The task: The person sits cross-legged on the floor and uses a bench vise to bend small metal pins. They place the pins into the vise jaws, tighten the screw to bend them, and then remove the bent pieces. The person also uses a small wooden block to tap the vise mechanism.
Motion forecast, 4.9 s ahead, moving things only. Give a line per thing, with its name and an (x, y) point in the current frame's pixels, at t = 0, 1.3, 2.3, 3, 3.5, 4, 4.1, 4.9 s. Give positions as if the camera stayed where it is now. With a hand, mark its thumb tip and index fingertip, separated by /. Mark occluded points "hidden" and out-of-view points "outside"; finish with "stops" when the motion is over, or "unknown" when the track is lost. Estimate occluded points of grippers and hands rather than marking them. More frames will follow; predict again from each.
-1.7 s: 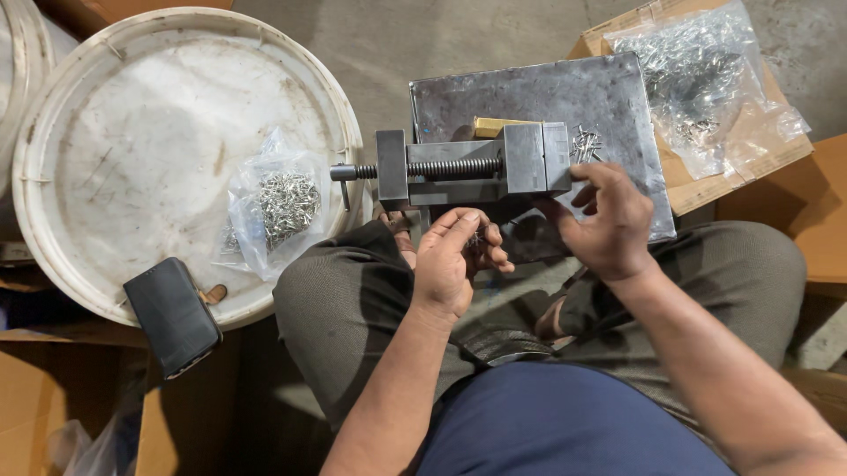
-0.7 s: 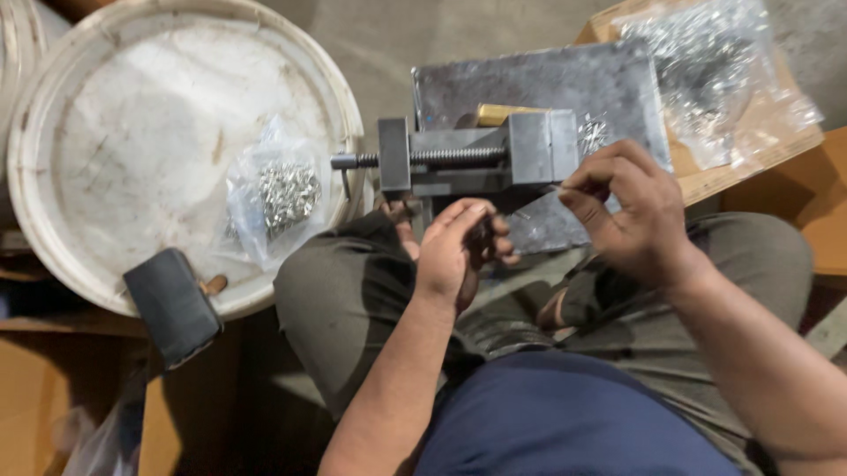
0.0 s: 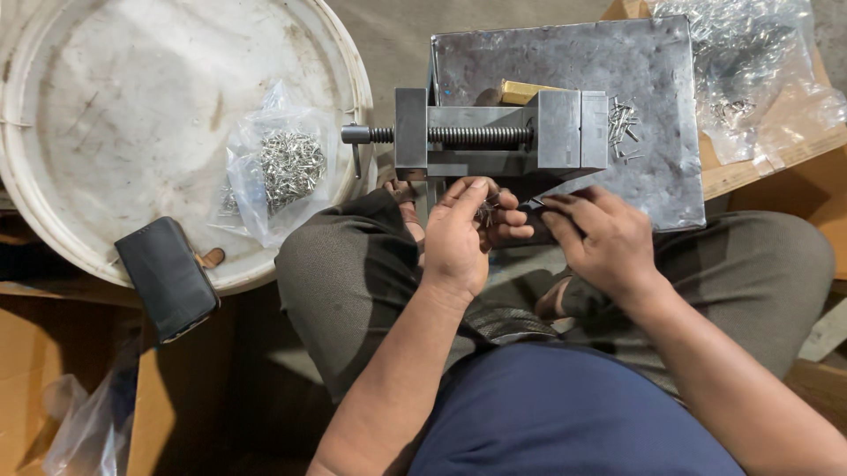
bunch of small metal pins: (484, 213) (435, 206) (266, 159) hidden hidden hidden hidden hidden
small metal pin: (537, 202) hidden hidden (600, 156) (606, 175) (587, 190) (595, 204) (579, 207)
left hand: (477, 182)/(493, 189) (402, 172)/(426, 184) (199, 97)/(245, 128) (515, 170)/(514, 194) (632, 226)/(602, 235) (619, 210)/(608, 194) (611, 211)/(602, 180) (583, 202)/(580, 220)
right hand: (547, 214)/(550, 202) (598, 178)/(596, 174) (638, 179)/(631, 172) (622, 162)/(628, 154) (629, 179)/(632, 168) (611, 185)/(614, 181) (622, 194)/(617, 194) (606, 212)/(606, 203)

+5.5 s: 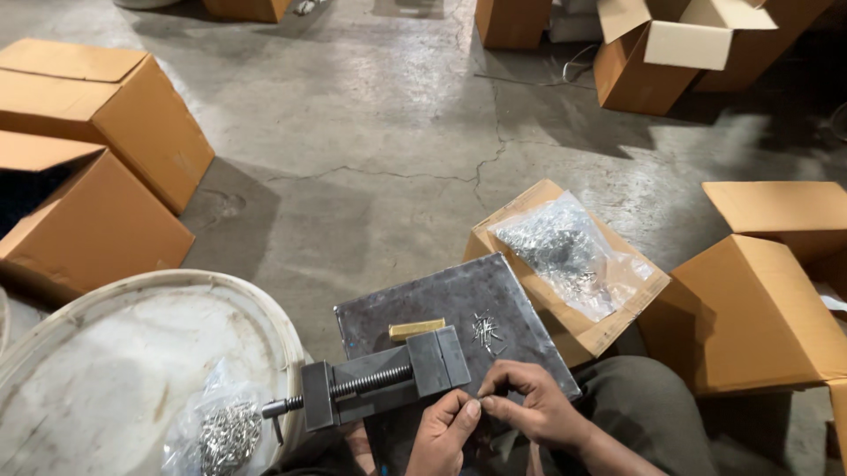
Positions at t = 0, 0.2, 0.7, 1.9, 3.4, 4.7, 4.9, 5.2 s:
small metal pin: (478, 399) (469, 385) (446, 345) stops
small metal pin: hidden hidden hidden (503, 354) (491, 406) (446, 341) stops
left hand: (475, 404)/(479, 417) (483, 406)/(494, 411) (500, 413)/(503, 420) (494, 410)/(501, 420) (502, 418)/(506, 400) (504, 411)/(510, 412) stops
right hand: (489, 404)/(489, 397) (498, 374)/(494, 361) (459, 345)/(457, 334) (511, 359)/(512, 349) (522, 386)/(520, 388) (456, 342)/(458, 332) (457, 346)/(455, 336) (502, 310)/(501, 302)

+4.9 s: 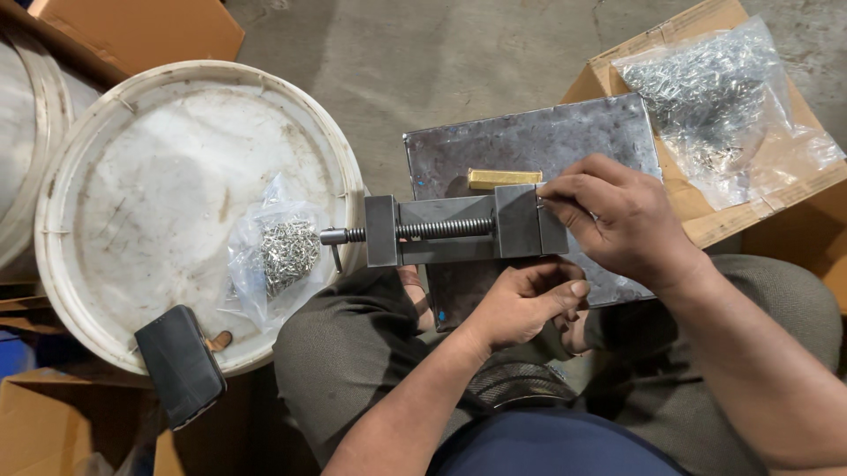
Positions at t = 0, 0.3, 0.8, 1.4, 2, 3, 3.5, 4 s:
small metal pin: hidden hidden hidden (602, 191) (579, 274) (545, 196) stops
right hand: (550, 207)/(550, 194) (621, 172)/(621, 161) (578, 207)/(590, 168) (607, 193)/(603, 189) (594, 279)/(586, 266) (557, 201)/(560, 190) (569, 198)/(566, 184) (594, 236)/(586, 220)

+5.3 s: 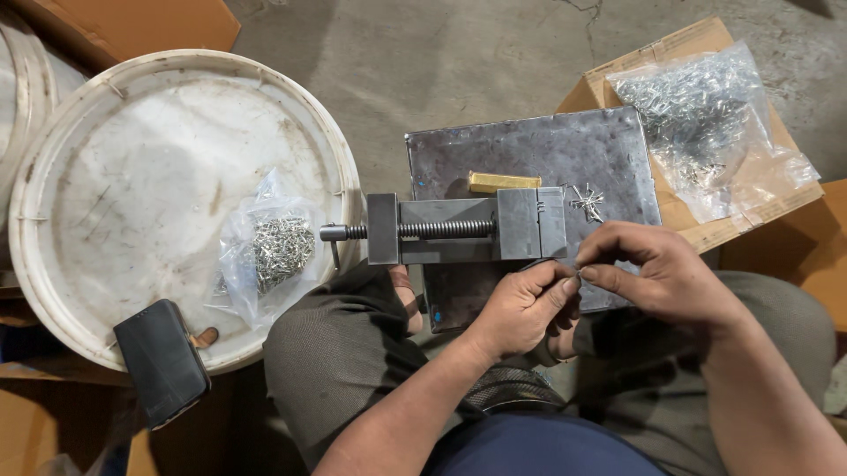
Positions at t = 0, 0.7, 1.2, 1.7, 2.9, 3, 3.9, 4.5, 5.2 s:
small metal pin: (577, 270) (549, 203) (546, 206) (538, 208) hidden hidden hidden hidden hidden
small metal pin: hidden hidden hidden hidden (606, 254) (592, 278) (550, 209) (545, 199) (543, 195)
left hand: (572, 284)/(583, 290) (585, 298)/(588, 289) (586, 300)/(587, 288) (581, 301)/(582, 288) (578, 299)/(585, 279) (576, 298)/(583, 279) (583, 296)/(586, 289) stops
right hand: (590, 277)/(585, 263) (562, 208)/(572, 200) (557, 210)/(565, 200) (615, 179)/(618, 168) (626, 251)/(616, 254) (617, 275)/(605, 277) (562, 216)/(570, 206) (554, 207)/(561, 198) (550, 202)/(557, 194)

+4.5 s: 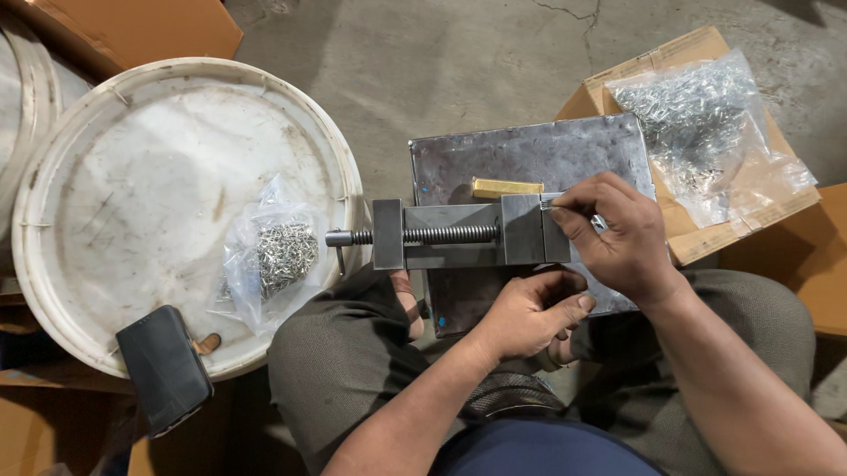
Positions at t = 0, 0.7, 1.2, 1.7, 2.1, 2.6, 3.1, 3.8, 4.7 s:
small metal pin: hidden hidden hidden hidden (568, 194) (574, 286) (591, 265) (542, 203) (531, 204)
right hand: (557, 213)/(564, 204) (553, 208)/(559, 200) (622, 194)/(625, 182) (574, 193)/(577, 182) (572, 191)/(576, 186) (580, 283)/(587, 275) (599, 267)/(599, 258) (554, 210)/(558, 202) (575, 190)/(578, 181)

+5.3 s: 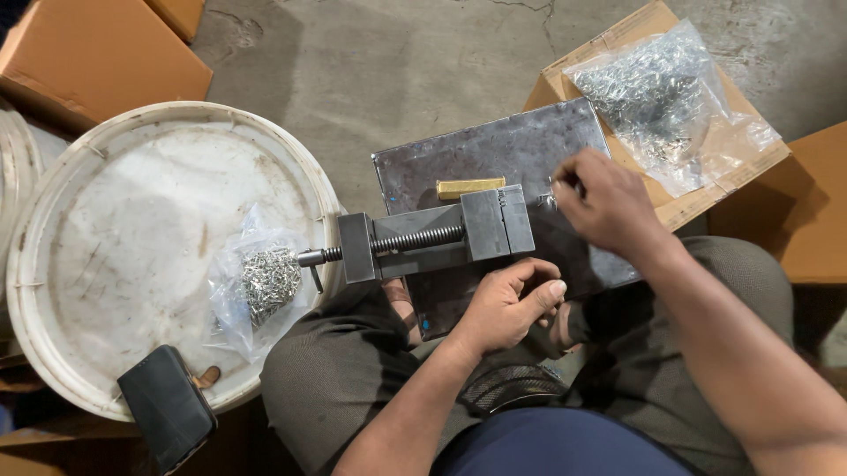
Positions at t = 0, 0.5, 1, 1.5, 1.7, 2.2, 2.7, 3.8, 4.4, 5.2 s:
small metal pin: (552, 186) (558, 266) (563, 265) (514, 189) (512, 191) (510, 188) (504, 192) stops
small metal pin: hidden hidden hidden hidden hidden hidden (574, 193) (561, 268) (560, 274) (533, 302)
left hand: (560, 286)/(563, 281) (554, 277)/(560, 280) (562, 278)/(568, 281) (575, 287)/(574, 280) (575, 290)/(572, 283) (575, 288)/(575, 281) (568, 293)/(566, 287) (569, 296)/(567, 289) (558, 288)/(562, 297) (518, 296)/(529, 310)
right hand: (555, 186)/(562, 178) (569, 264)/(563, 250) (573, 268)/(570, 258) (523, 193)/(528, 185) (522, 193)/(524, 185) (525, 195)/(522, 184) (582, 199)/(584, 186) (570, 263)/(573, 257) (572, 277)/(570, 269) (550, 301)/(545, 294)

